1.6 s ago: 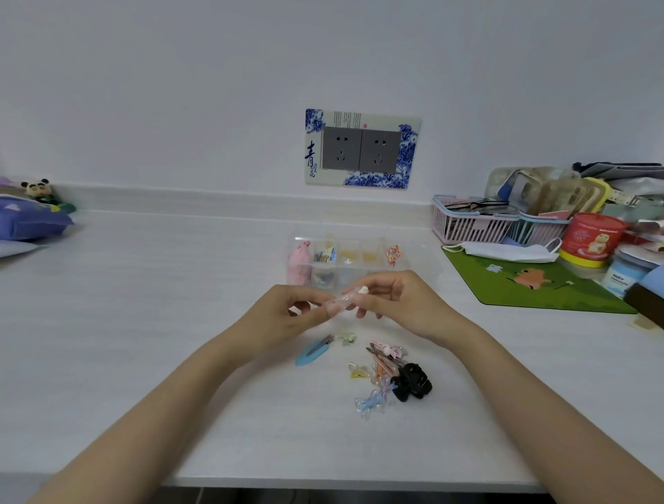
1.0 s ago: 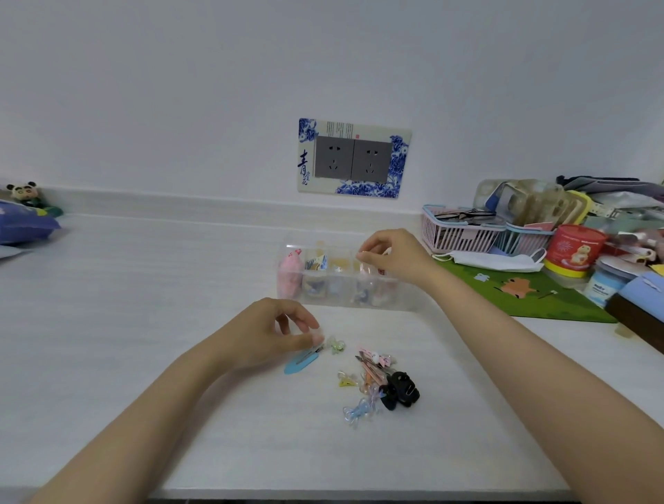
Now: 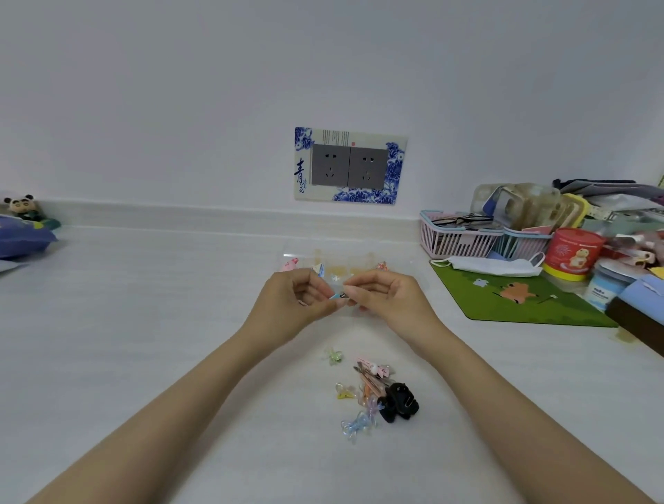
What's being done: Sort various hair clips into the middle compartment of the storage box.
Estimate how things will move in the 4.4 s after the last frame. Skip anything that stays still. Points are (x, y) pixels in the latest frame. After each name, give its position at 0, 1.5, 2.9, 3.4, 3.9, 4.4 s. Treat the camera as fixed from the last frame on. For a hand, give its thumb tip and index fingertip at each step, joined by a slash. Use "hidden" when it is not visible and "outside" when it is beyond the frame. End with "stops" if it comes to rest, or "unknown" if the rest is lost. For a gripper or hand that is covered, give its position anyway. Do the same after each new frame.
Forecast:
pink and white patterned hair clip: (376, 369) (363, 326) hidden hidden hidden hidden
long peach hair clip: (370, 381) (366, 351) (350, 347) (347, 302) (361, 277) (361, 277)
left hand: (344, 302)/(332, 299) (359, 328)/(357, 333) (363, 349)/(343, 349) (347, 312)/(341, 311) (349, 322)/(347, 306) (371, 361)/(369, 355)
right hand: (346, 291)/(345, 285) (367, 317)/(360, 316) (375, 293)/(371, 294) (355, 297)/(353, 292) (362, 258)/(358, 251) (398, 295)/(393, 293)

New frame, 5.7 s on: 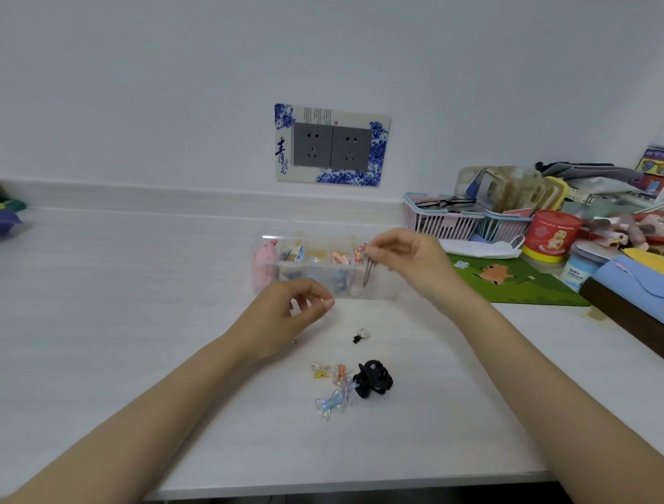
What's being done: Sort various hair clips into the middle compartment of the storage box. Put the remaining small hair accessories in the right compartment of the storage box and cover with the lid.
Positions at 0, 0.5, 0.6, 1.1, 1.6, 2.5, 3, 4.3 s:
large black claw clip: (372, 378) (372, 378) (372, 378) (372, 378) (384, 315) (389, 258) (386, 282) (386, 282)
left hand: (330, 302)/(334, 305) (321, 299)/(328, 300) (325, 302)/(330, 306) (351, 340)/(344, 338) (345, 303)/(351, 285) (355, 295)/(353, 261) (350, 291)/(355, 270) (345, 397)/(358, 342)
right hand: (365, 254)/(366, 248) (342, 238)/(341, 241) (349, 233)/(345, 235) (368, 362)/(360, 351) (378, 323)/(375, 299) (391, 255)/(390, 250) (391, 257)/(391, 261) (380, 281)/(381, 282)

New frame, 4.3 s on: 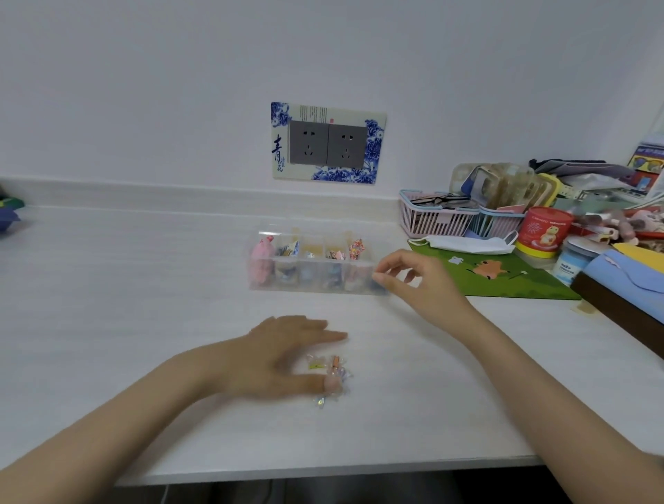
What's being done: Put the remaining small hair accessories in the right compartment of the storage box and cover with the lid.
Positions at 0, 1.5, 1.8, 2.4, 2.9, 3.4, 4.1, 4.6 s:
lilac butterfly clip: (336, 382) (402, 240) hidden hidden hidden hidden hidden hidden
orange butterfly clip: (335, 364) (370, 327) (370, 327) (370, 327) (370, 326) (366, 319) (365, 312) (383, 257)
blue butterfly clip: hidden (360, 331) (359, 333) (359, 333) (352, 326) (350, 321) (344, 316) (343, 316)
yellow butterfly clip: (316, 363) (350, 326) (351, 326) (353, 327) (346, 324) (338, 322) (327, 320) (327, 320)
left hand: (338, 385)/(352, 334) (358, 337)/(360, 318) (356, 337)/(358, 319) (364, 342)/(363, 322) (361, 333)/(362, 318) (356, 319)/(352, 317) (354, 326)/(353, 315) (352, 326)/(352, 314)
right hand: (374, 275)/(375, 276) (396, 240)/(402, 234) (389, 232)/(391, 226) (368, 332)/(365, 323) (367, 334)/(366, 325) (367, 320)/(366, 317) (365, 313)/(373, 312) (384, 244)/(386, 242)

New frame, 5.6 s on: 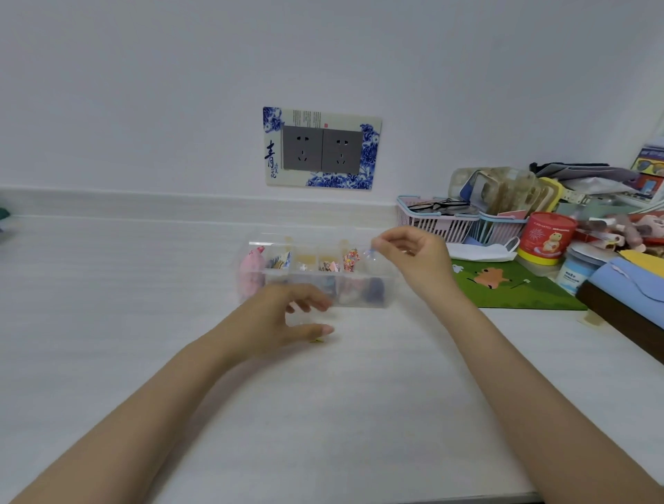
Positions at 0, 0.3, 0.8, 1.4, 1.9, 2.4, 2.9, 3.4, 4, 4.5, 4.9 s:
yellow butterfly clip: (319, 339) (319, 339) (326, 308) (383, 251) hidden hidden hidden hidden hidden hidden hidden
green butterfly clip: hidden hidden hidden (304, 326) (311, 328) (329, 296) hidden hidden hidden hidden hidden
tiny black clip with clear bow: (313, 332) (313, 332) (313, 332) (311, 329) (316, 328) (332, 298) (375, 270) (375, 270) (375, 270) hidden hidden
left hand: (332, 330)/(334, 307) (322, 341)/(324, 334) (329, 314)/(327, 306) (313, 334)/(314, 317) (322, 335)/(310, 328) (337, 313)/(329, 289) (313, 290)/(312, 258) (250, 232)/(259, 249) (265, 216)/(249, 207) (267, 249)/(258, 246) (282, 278)/(276, 229)
right hand: (371, 242)/(378, 240) (378, 247)/(377, 246) (326, 301)/(327, 306) (384, 252)/(388, 246) (342, 297)/(344, 293) (335, 297)/(338, 291) (380, 253)/(382, 250) (374, 224)/(375, 233) (378, 210)/(386, 208) (365, 256)/(365, 250) (350, 277)/(354, 238)

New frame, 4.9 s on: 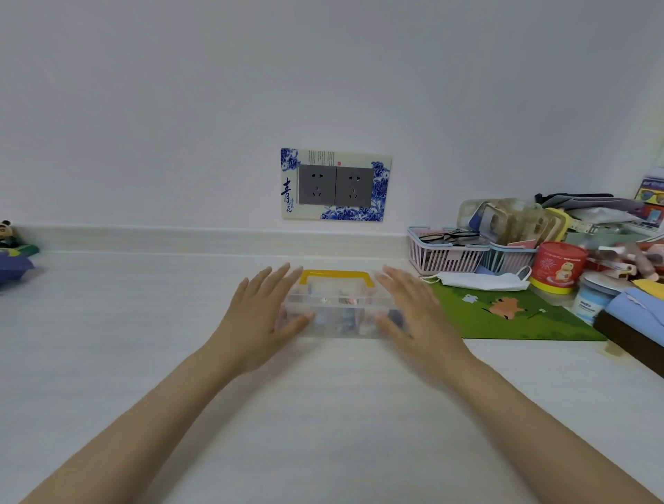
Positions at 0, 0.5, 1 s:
clear storage box with yellow handle: (336, 307) (353, 274) (362, 250)
left hand: (309, 314)/(299, 265) (355, 297)/(335, 255) (361, 268)/(346, 236)
right hand: (372, 312)/(373, 273) (375, 299)/(384, 255) (376, 275)/(386, 237)

